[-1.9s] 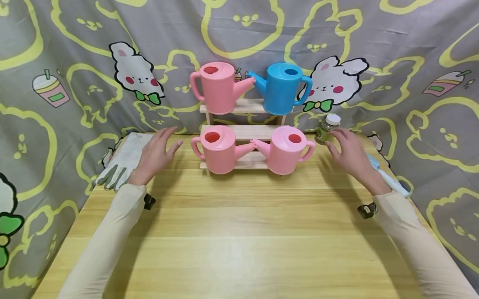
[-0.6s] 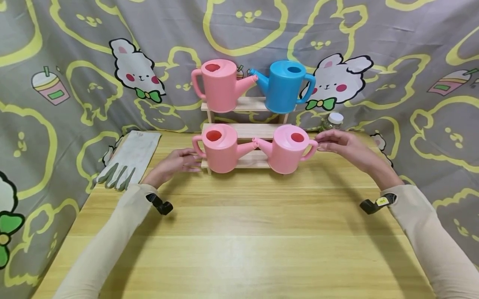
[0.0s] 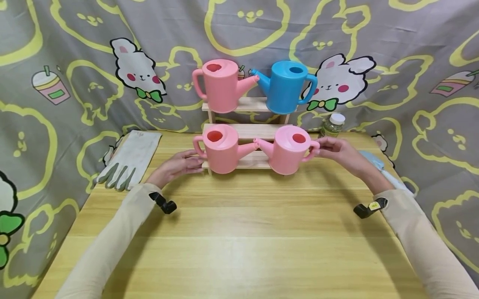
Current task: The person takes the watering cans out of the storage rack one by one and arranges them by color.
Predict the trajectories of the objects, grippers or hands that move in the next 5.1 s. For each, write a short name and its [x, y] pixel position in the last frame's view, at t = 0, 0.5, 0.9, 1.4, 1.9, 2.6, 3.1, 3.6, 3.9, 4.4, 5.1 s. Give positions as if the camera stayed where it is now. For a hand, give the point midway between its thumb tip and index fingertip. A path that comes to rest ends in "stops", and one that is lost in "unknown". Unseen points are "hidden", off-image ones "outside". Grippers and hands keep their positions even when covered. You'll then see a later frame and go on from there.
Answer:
light pink watering can: [290, 149] [290, 150] [290, 150] [290, 151] [292, 156] [288, 162] [282, 174] [279, 186] [281, 186] [284, 187] [295, 186]
right hand: [315, 148] [316, 145] [315, 148] [315, 157] [308, 172] [292, 181] [288, 195] [281, 211] [284, 214] [289, 211] [300, 207]

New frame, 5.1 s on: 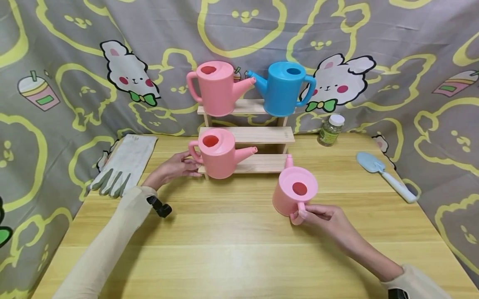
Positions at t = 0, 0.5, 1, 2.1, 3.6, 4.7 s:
left hand: [199, 161] [199, 160] [198, 160] [199, 160] [195, 141] [202, 168]

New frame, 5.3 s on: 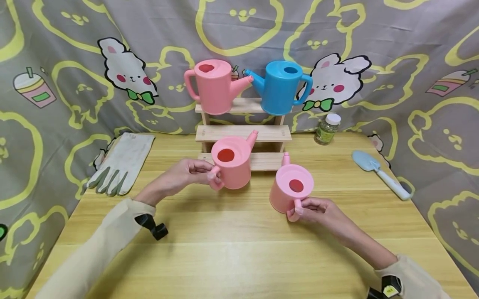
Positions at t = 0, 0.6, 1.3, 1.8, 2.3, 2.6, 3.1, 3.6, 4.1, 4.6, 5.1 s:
pink watering can: [232, 163] [245, 182] [257, 187] stops
left hand: [217, 178] [241, 206] [258, 211] [259, 211] [255, 214] [247, 212] [232, 196] [217, 172] [203, 149] [193, 129] [186, 106]

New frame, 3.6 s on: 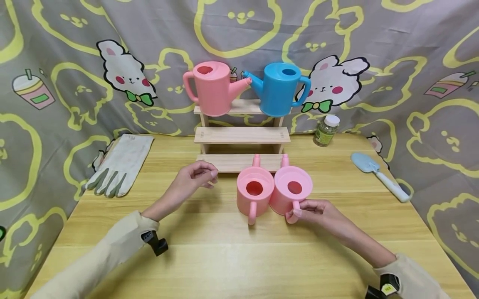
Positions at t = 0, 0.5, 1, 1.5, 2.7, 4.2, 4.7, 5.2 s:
left hand: [216, 173] [201, 151] [191, 131] [184, 108] [182, 86] [185, 81] [186, 81] [189, 84]
right hand: [293, 214] [293, 213] [293, 213] [293, 214] [293, 214] [316, 199] [316, 164] [307, 146]

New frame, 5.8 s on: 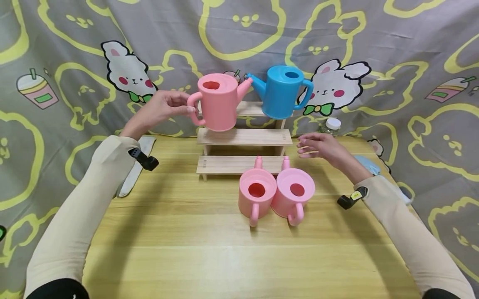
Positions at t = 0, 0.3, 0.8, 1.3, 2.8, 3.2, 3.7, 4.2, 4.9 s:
pink watering can: [219, 102] [217, 116] [224, 138] [221, 156] [221, 194] stops
left hand: [196, 106] [205, 125] [216, 156] [216, 175] [225, 226] [224, 225] [217, 225] [192, 198] [185, 133]
right hand: [301, 140] [299, 136] [291, 133] stops

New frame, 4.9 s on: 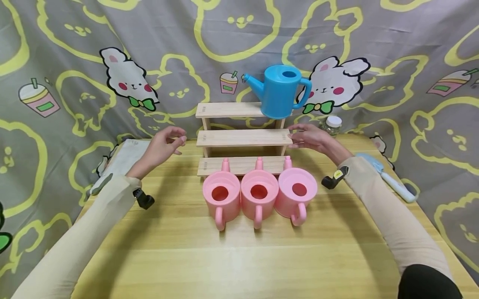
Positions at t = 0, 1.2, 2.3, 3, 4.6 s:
blue watering can: [280, 92] [280, 92] [280, 92] [280, 94] [311, 109]
left hand: [184, 135] [200, 132] stops
right hand: [289, 132] [290, 131] [316, 80] [307, 94] [327, 123]

